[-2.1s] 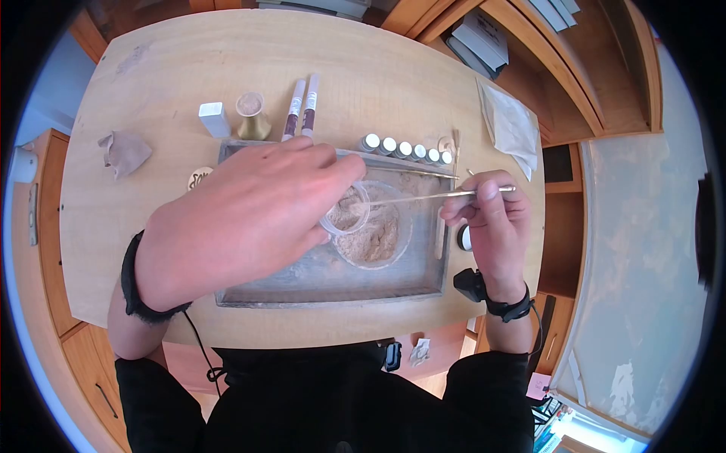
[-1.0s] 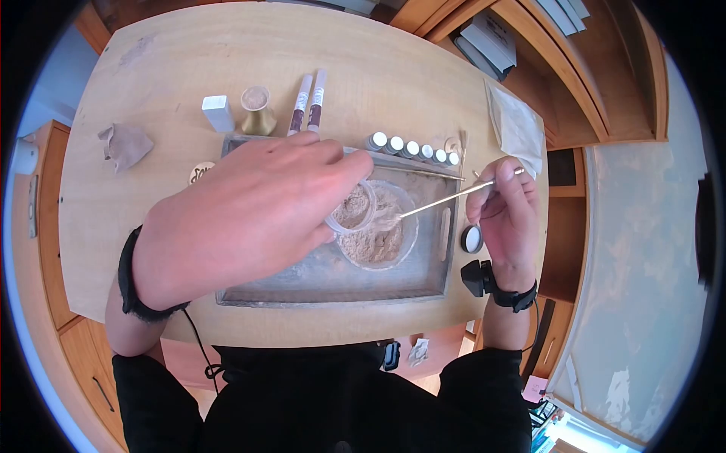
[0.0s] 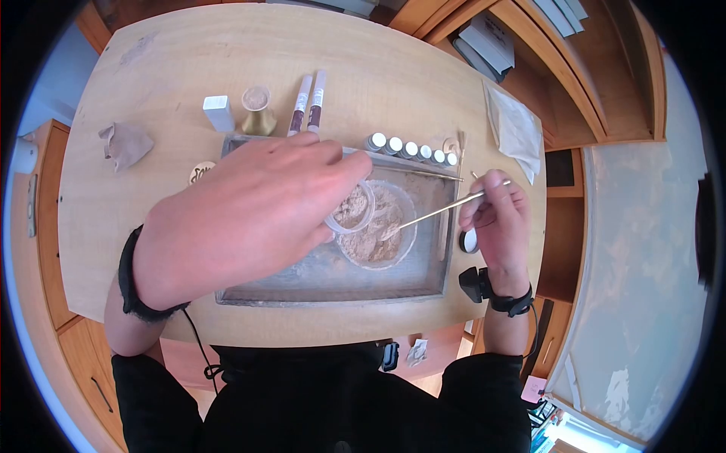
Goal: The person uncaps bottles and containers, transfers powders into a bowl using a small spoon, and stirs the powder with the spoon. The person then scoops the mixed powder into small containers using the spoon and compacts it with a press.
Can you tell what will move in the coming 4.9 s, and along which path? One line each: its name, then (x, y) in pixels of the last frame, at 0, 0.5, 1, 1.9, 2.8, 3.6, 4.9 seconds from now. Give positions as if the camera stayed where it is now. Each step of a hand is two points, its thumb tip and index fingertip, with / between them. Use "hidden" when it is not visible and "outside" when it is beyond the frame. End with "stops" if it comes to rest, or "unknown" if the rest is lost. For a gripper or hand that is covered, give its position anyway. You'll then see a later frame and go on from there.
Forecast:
long thin brass spoon: (447, 207) (461, 196) (437, 215) (424, 221) (446, 221) (446, 204) (461, 207)
right hand: (494, 173)/(471, 188) (530, 182)/(501, 188) (478, 180)/(459, 197) (455, 187)/(440, 203) (478, 196)/(465, 209) (518, 194)/(485, 201) (533, 206)/(504, 205)

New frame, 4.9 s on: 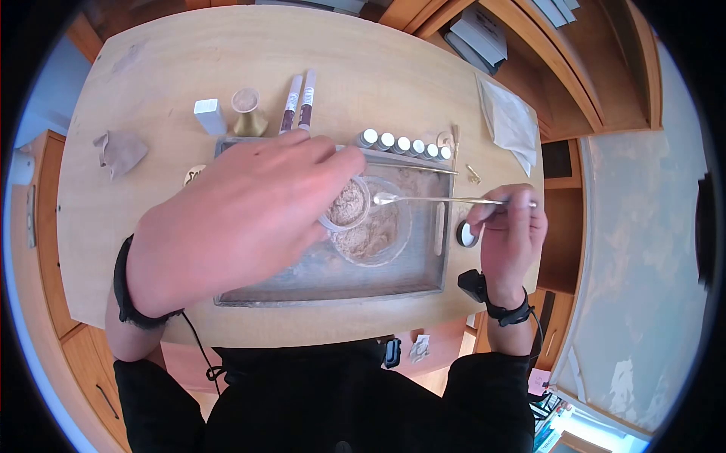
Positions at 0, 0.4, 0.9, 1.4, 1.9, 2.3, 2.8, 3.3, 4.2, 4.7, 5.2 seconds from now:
long thin brass spoon: (455, 200) (416, 222) (434, 205) (413, 222) (455, 212) (464, 203) (409, 226) (455, 213) (436, 230) (434, 215) (413, 222)
left hand: (304, 221)/(336, 176) (304, 221)/(334, 177) (311, 226)/(343, 179) (302, 212)/(333, 167) (310, 222)/(340, 179) (309, 223)/(344, 177) (303, 213)/(334, 168) (306, 226)/(338, 182) (323, 223)/(352, 176) (320, 225)/(354, 177) (312, 221)/(341, 167)
right hand: (528, 198)/(498, 197) (451, 190)/(433, 207) (506, 200)/(473, 204) (454, 203)/(433, 210) (518, 194)/(486, 200) (533, 205)/(506, 203) (452, 204)/(429, 212) (521, 194)/(489, 205) (500, 247)/(473, 231) (500, 231)/(476, 220) (459, 214)/(441, 216)

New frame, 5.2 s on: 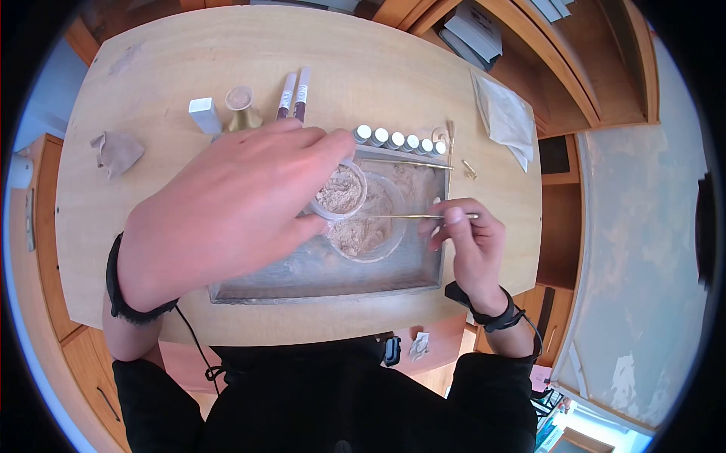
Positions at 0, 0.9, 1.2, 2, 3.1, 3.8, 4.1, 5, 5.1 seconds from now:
small clear plastic jar: (339, 190) (346, 208) (342, 200) (350, 203) (345, 199) (361, 204) (368, 209) (357, 236) (335, 240)
long thin brass spoon: (408, 216) (446, 199) (416, 222) (454, 203) (457, 209) (462, 220) (456, 225) (531, 253) (517, 236)
left hand: (306, 216)/(334, 161) (308, 223)/(340, 175) (304, 220)/(333, 171) (311, 218)/(344, 172) (310, 217)/(338, 172) (332, 220)/(367, 178) (344, 233)/(378, 186) (336, 268)/(373, 209) (316, 272)/(348, 213)
right hand: (454, 208)/(437, 211) (520, 208)/(490, 202) (458, 198)/(439, 208) (532, 221)/(500, 209) (519, 194)/(490, 204) (519, 244)/(495, 230) (503, 238)/(479, 232) (576, 262)/(556, 252) (564, 237)/(538, 230)

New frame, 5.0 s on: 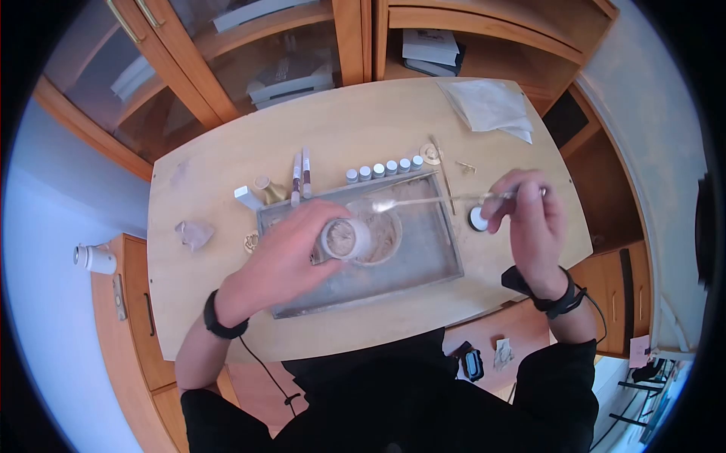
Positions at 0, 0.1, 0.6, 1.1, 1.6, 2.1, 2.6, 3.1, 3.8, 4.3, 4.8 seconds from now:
small clear plastic jar: (344, 239) (330, 246) (332, 276) (334, 277) (338, 278) (321, 276) (296, 280) (298, 256) (322, 199) (316, 202) (314, 207)
long thin brass spoon: (458, 197) (460, 193) (438, 202) (420, 206) stops
round brass powder press: hidden hidden (277, 227) (277, 227) (277, 227) (277, 227) (277, 230) (305, 181) (327, 189) (321, 197) (320, 199)
left hand: (339, 266)/(345, 218) (326, 271)/(332, 225) (327, 298)/(331, 261) (326, 293)/(334, 260) (323, 294)/(334, 261) (313, 292)/(317, 260) (291, 300)/(289, 264) (291, 278)/(292, 241) (314, 227)/(313, 185) (307, 231)/(313, 188) (308, 233)/(311, 193)
right hand: (525, 184)/(496, 187) (513, 171)/(488, 180) (464, 183)/(457, 191) (468, 179)/(461, 188) (483, 176)/(477, 182) (379, 186)/(382, 176) (283, 226)/(279, 222) (297, 174)/(296, 161) (327, 180)/(323, 168) (321, 188)/(317, 179) (319, 194)/(317, 184)

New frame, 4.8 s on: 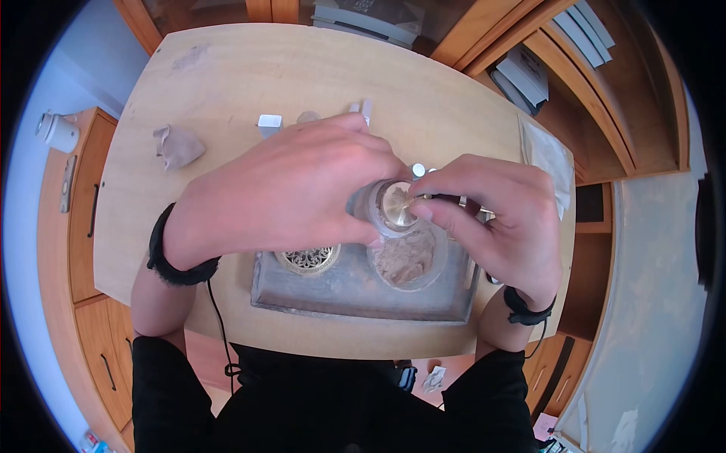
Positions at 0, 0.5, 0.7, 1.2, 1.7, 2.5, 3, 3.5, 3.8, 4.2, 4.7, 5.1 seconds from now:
small clear plastic jar: (383, 207) (385, 210) (384, 210) (388, 210) (387, 212) (386, 215) (387, 213) (387, 216) (388, 214) (343, 164) (269, 144) (285, 157)
round brass powder press: (402, 205) (399, 205) (398, 205) (403, 204) (402, 216) (403, 213) (408, 215) (400, 215) (405, 217) (314, 212) (240, 209) (263, 221)
left hand: (361, 238)/(387, 186) (361, 238)/(385, 189) (361, 238)/(384, 190) (360, 240)/(383, 189) (361, 242)/(391, 190) (362, 247)/(388, 194) (363, 243)/(392, 188) (362, 246)/(387, 196) (363, 243)/(388, 187) (312, 211)/(345, 148) (234, 203)/(274, 119) (238, 201)/(275, 118)
right hand: (420, 211)/(426, 196) (415, 207)/(421, 192) (415, 205)/(422, 193) (417, 203)/(426, 189) (419, 213)/(426, 201) (419, 209)/(424, 198) (425, 210)/(433, 200) (416, 210)/(424, 200) (422, 210)/(430, 203) (458, 163)/(464, 157) (286, 194)/(272, 169) (469, 191)/(471, 177)

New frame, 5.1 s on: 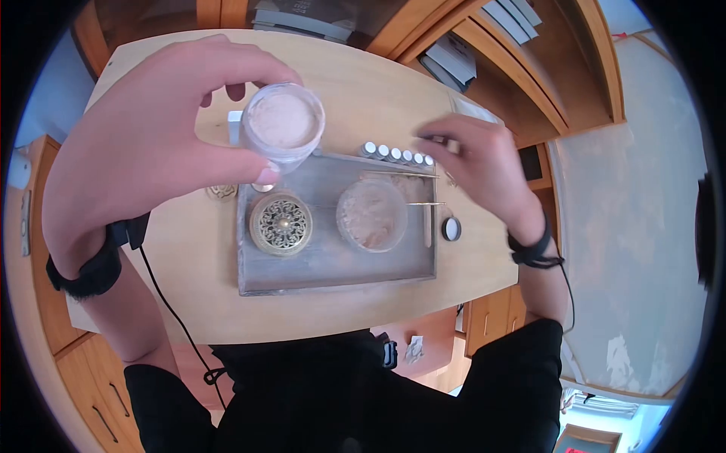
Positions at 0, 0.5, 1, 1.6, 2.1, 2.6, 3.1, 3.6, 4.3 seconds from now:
small clear plastic jar: (281, 126) (334, 141) (373, 169) (376, 162) (376, 172) (375, 159) (374, 155) (372, 155) (354, 147)
black jar lid with white liner: (451, 229) (459, 226) (479, 186) (413, 154) (410, 174) (407, 153) (406, 145) (417, 145) (397, 142)
left hand: (238, 169)/(271, 94) (307, 181)/(341, 118) (359, 201)/(373, 153) (376, 202)/(377, 149) (381, 216)/(368, 172) (381, 190)/(375, 150) (385, 190)/(380, 143) (395, 193)/(376, 152) (357, 184)/(365, 133)
right hand: (422, 150)/(422, 139) (457, 238)/(460, 214) (473, 197)/(470, 160) (417, 193)/(420, 144) (429, 196)/(399, 151) (397, 182)/(416, 134) (396, 169)/(419, 127) (403, 172)/(430, 163) (406, 180)/(420, 143)

